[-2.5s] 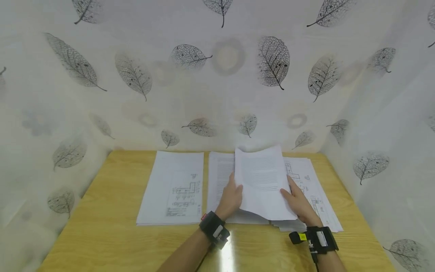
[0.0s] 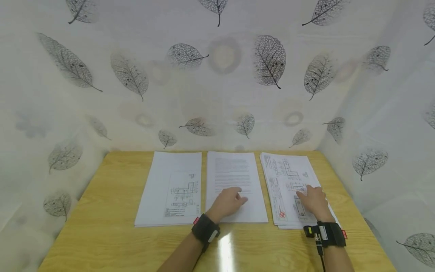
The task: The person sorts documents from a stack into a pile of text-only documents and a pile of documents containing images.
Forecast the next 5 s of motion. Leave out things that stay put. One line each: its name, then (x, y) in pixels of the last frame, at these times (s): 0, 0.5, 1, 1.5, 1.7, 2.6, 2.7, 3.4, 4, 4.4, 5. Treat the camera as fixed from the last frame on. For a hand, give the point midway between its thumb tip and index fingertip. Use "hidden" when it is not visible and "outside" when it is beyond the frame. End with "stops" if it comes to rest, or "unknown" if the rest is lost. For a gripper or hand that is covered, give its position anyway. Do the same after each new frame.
technical drawing with a red corner stamp: (294, 188) (294, 188) (294, 188) (296, 187) (297, 187) (295, 188) (295, 188) (289, 176) (279, 177) (258, 174) (227, 177)
left hand: (244, 196) (269, 206) (274, 200) (278, 202) (281, 201) (280, 192) (278, 193) (264, 183) (253, 180) (233, 183) (200, 186)
right hand: (303, 192) (317, 200) (317, 198) (318, 196) (318, 196) (318, 198) (317, 198) (312, 190) (296, 191) (278, 186) (250, 184)

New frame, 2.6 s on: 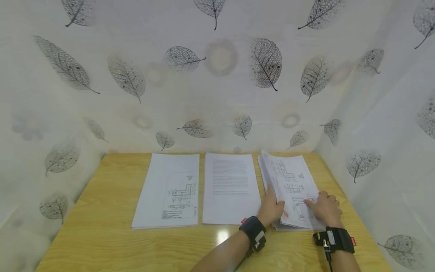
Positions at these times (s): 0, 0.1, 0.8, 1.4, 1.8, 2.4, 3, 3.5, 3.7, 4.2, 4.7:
technical drawing with a red corner stamp: (292, 189) (291, 189) (285, 178) (276, 178) (255, 176) (224, 178) (193, 179) (174, 184) (171, 188) stops
left hand: (277, 193) (276, 194) (261, 184) (250, 181) (231, 184) (197, 187) (167, 189) (147, 192) (145, 196) (141, 204) (138, 206)
right hand: (315, 199) (314, 198) (309, 191) (293, 192) (275, 187) (247, 185) (213, 188) (195, 193) (192, 197) (190, 205) (192, 208)

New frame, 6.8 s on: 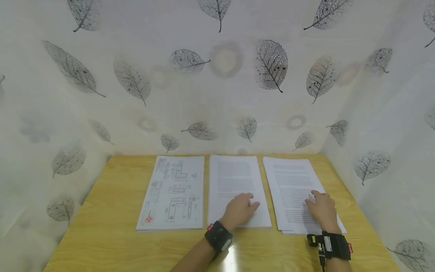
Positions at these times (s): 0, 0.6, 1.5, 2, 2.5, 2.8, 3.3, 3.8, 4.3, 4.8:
text document with a full page: (299, 194) (299, 194) (301, 194) (301, 190) (297, 181) (287, 181) (275, 175) (267, 177) (250, 182) (238, 189)
left hand: (256, 200) (275, 208) (284, 205) (279, 200) (272, 192) (261, 189) (249, 183) (242, 186) (225, 192) (217, 200)
right hand: (311, 196) (326, 202) (325, 202) (325, 202) (319, 198) (310, 196) (297, 191) (291, 188) (273, 193) (260, 198)

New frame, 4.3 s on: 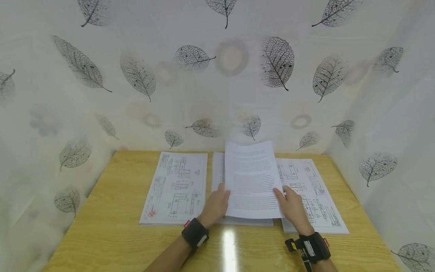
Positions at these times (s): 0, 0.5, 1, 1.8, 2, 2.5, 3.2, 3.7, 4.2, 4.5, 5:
text document with a full page: (253, 181) (240, 186) (238, 187) (242, 187) stops
technical drawing with a faint red stamp: (307, 193) (307, 193) (307, 193) (307, 193) (307, 193) (307, 193) (307, 193) (307, 193) (311, 191) (306, 189) (300, 180)
left hand: (228, 189) (219, 197) (214, 199) (228, 198) (239, 206) (262, 214) (282, 213) (285, 207) (294, 204) (284, 197) (277, 193)
right hand: (275, 191) (262, 196) (262, 202) (269, 200) (279, 199) (313, 201) (326, 207) (326, 206) (326, 206) (326, 205) (322, 196)

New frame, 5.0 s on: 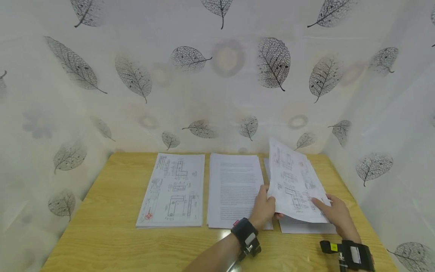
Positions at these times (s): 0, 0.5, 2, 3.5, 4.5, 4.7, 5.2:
technical drawing with a faint red stamp: (296, 184) (279, 181) (208, 182) (175, 190) stops
left hand: (274, 194) (254, 188) (181, 187) (148, 194) (166, 194) (175, 194) (204, 198)
right hand: (319, 196) (298, 194) (226, 194) (193, 208) (217, 198) (232, 196) (282, 192)

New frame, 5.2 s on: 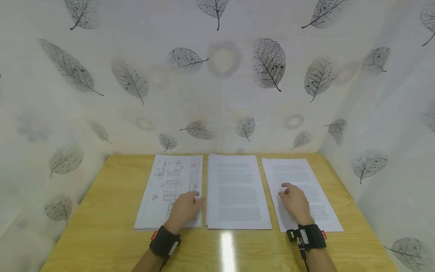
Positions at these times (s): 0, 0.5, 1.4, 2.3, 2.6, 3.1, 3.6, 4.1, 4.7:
text document with dense paragraphs: (298, 192) (298, 192) (298, 192) (296, 193) (295, 192) (290, 186) (284, 187) (280, 184) (253, 184)
left hand: (203, 199) (236, 200) (275, 213) (284, 201) (281, 201) (270, 190) (265, 193) (257, 191) (230, 193)
right hand: (280, 191) (303, 197) (318, 205) (316, 206) (316, 204) (313, 199) (309, 198) (303, 197) (276, 191)

